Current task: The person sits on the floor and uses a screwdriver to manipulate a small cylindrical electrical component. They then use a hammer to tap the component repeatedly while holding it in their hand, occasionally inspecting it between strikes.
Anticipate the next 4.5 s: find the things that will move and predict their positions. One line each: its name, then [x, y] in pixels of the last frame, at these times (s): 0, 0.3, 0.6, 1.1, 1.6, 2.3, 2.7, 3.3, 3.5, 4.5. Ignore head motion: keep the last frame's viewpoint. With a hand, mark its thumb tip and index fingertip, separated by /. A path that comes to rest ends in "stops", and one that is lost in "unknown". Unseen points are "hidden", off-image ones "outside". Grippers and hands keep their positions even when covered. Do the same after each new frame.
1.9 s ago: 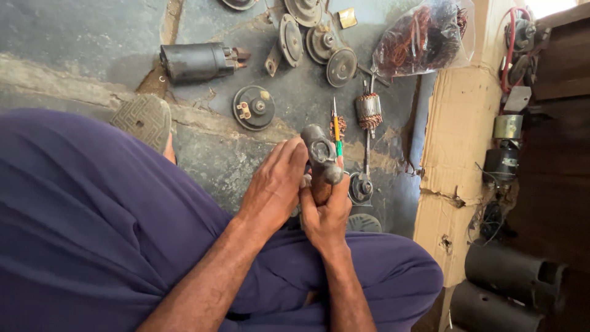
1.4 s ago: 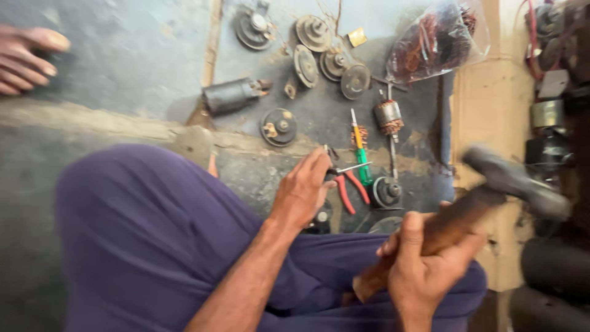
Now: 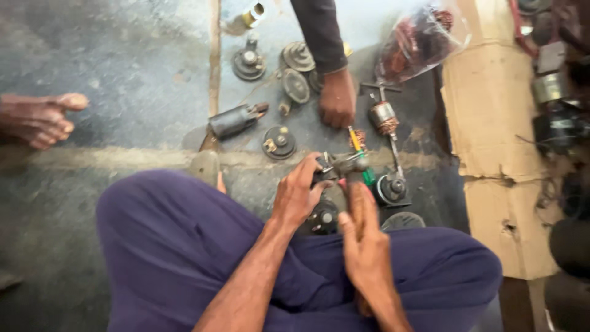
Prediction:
ball-peen hammer with wooden handle: [358, 212] [515, 273] [379, 206] [356, 214] [351, 213] [415, 191] [358, 207] [365, 201] [528, 241] [526, 238]
thin flat metal blade: [336, 165] [345, 156] [346, 149] [343, 154] [327, 152] [340, 145] [334, 151] [343, 140] stops
right hand: [350, 207]/[368, 181] [398, 223]/[419, 201] [365, 208]/[386, 182] [345, 214]/[360, 186] [340, 214]/[353, 185] [382, 205]/[402, 176] [352, 201]/[368, 171] [351, 204]/[367, 171] [400, 199]/[426, 171] [412, 198]/[440, 165]

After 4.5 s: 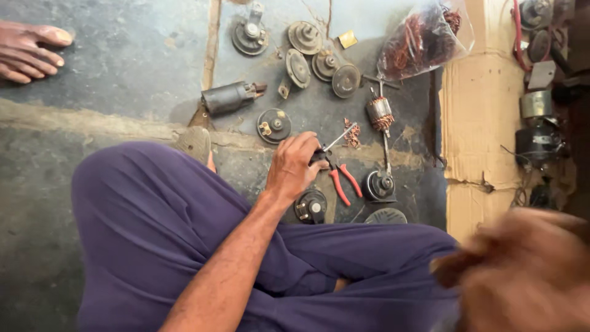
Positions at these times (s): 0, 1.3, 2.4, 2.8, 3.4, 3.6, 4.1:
ball-peen hammer with wooden handle: [516, 249] [419, 179] [392, 190] [388, 187] stops
red cylindrical solenoid: [319, 158] [327, 163] [322, 152] [312, 157] [308, 145] [306, 144] [298, 137]
thin flat metal blade: [340, 137] [320, 131] [316, 124] [319, 131] [325, 143] [327, 143] [319, 149]
left hand: [326, 167]/[316, 148] [312, 146]/[317, 149] [302, 133]/[311, 135] [293, 133]/[314, 139] [281, 126]/[305, 131] [280, 125]/[304, 130] [273, 125]/[296, 130]
right hand: [410, 200]/[440, 171] [432, 165]/[423, 162] [409, 170]/[393, 170] [404, 169]/[388, 168] [404, 166]/[387, 165] stops

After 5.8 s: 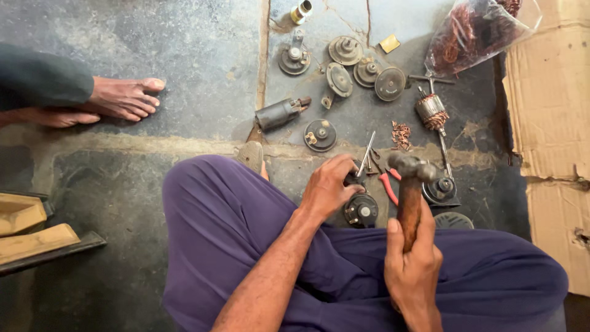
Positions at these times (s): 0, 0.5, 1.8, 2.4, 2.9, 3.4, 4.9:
ball-peen hammer with wooden handle: [408, 214] [436, 212] [393, 223] [401, 192] [387, 178] [387, 164] [384, 208]
red cylindrical solenoid: [353, 180] [354, 183] [358, 186] [353, 182] [355, 172] [355, 176] [358, 164]
thin flat metal blade: [367, 153] [368, 157] [364, 162] [350, 157] [352, 143] [353, 149] [341, 149]
left hand: [361, 192]/[352, 168] [362, 193]/[354, 173] [359, 199]/[357, 178] [362, 191]/[354, 172] [363, 187]/[348, 156] [361, 193]/[350, 140] [359, 173]/[351, 147]
right hand: [391, 222]/[417, 194] [396, 230]/[419, 196] [371, 234]/[385, 209] [380, 181]/[399, 175] [367, 168]/[385, 162] [364, 163]/[380, 148] [377, 198]/[391, 193]

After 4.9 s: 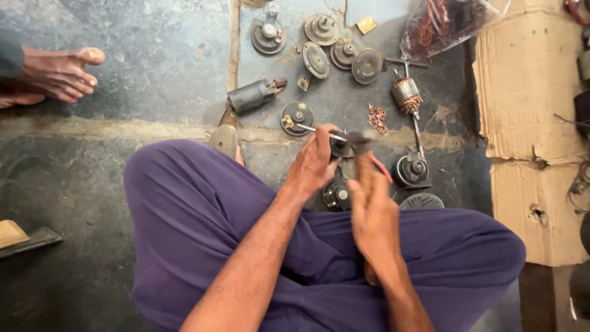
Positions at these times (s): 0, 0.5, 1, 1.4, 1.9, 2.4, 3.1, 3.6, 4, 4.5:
ball-peen hammer with wooden handle: [366, 192] [362, 191] [342, 155] [343, 149] [342, 151] [345, 159] [395, 176] [374, 174] [360, 153] [345, 151]
red cylindrical solenoid: [339, 148] [335, 145] [325, 146] [327, 142] [325, 142] [323, 141] [325, 143] [325, 143] [327, 147] [321, 147]
thin flat metal blade: [322, 132] [316, 129] [309, 132] [321, 137] [324, 131] [321, 138] [322, 133] [322, 133] [323, 136] [329, 146]
left hand: [339, 157]/[332, 129] [335, 159]/[330, 129] [320, 158]/[321, 127] [314, 142]/[314, 137] [322, 134]/[328, 130] [318, 137]/[319, 137] [319, 133]/[321, 135] [320, 136]/[318, 138] [322, 137]/[322, 133] [316, 163]/[321, 133]
right hand: [359, 182]/[372, 176] [349, 177]/[359, 167] [324, 156]/[340, 138] [324, 148]/[346, 137] [324, 152]/[339, 136] [325, 155]/[336, 135] [374, 167]/[400, 135] [354, 158]/[374, 125] [336, 143]/[352, 126] [334, 144]/[352, 128]

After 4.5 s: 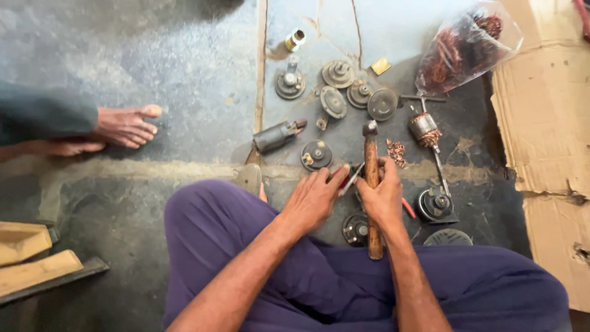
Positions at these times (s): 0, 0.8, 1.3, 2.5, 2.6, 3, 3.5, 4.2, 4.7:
ball-peen hammer with wooden handle: [372, 183] [403, 175] [390, 185] [392, 174] stops
red cylindrical solenoid: [345, 179] [332, 179] [332, 184] [328, 155] [329, 154] [331, 148] [336, 150] [341, 171] [343, 176]
thin flat metal blade: [351, 179] [339, 193] [340, 155] [417, 148] [409, 146] [390, 147] [385, 149] [390, 151] [365, 169]
left hand: [339, 195]/[343, 167] [341, 196]/[341, 164] [339, 198]/[340, 169] [315, 125]/[341, 152] [310, 125]/[340, 151] [308, 124]/[343, 151] [311, 122]/[349, 151] [359, 190]/[346, 158] [354, 192]/[349, 163]
right hand: [356, 176]/[373, 162] [390, 169]/[406, 153] [377, 187]/[385, 161] [423, 150]/[426, 141] [414, 150]/[419, 140] [396, 148]/[400, 140] [393, 150]/[396, 142] [395, 157]/[397, 146] [369, 177]/[370, 164]

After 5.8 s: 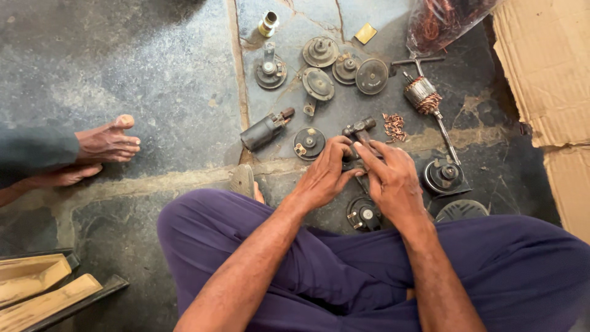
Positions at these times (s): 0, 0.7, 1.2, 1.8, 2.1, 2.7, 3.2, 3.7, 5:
ball-peen hammer with wooden handle: [374, 155] [391, 155] [395, 213] [379, 213] [377, 213] [378, 215] [380, 204] [385, 208] [551, 251]
thin flat metal blade: [354, 161] [363, 165] [369, 165] [359, 157] [358, 162] [361, 150] [361, 153] [381, 142] [374, 147]
right hand: [370, 168]/[358, 144] [382, 151]/[389, 140] [381, 194]/[408, 164] [366, 197]/[395, 164] [362, 199]/[387, 165] [368, 200]/[396, 166] [370, 189]/[394, 153] [375, 202]/[397, 169] [568, 225]/[506, 206]

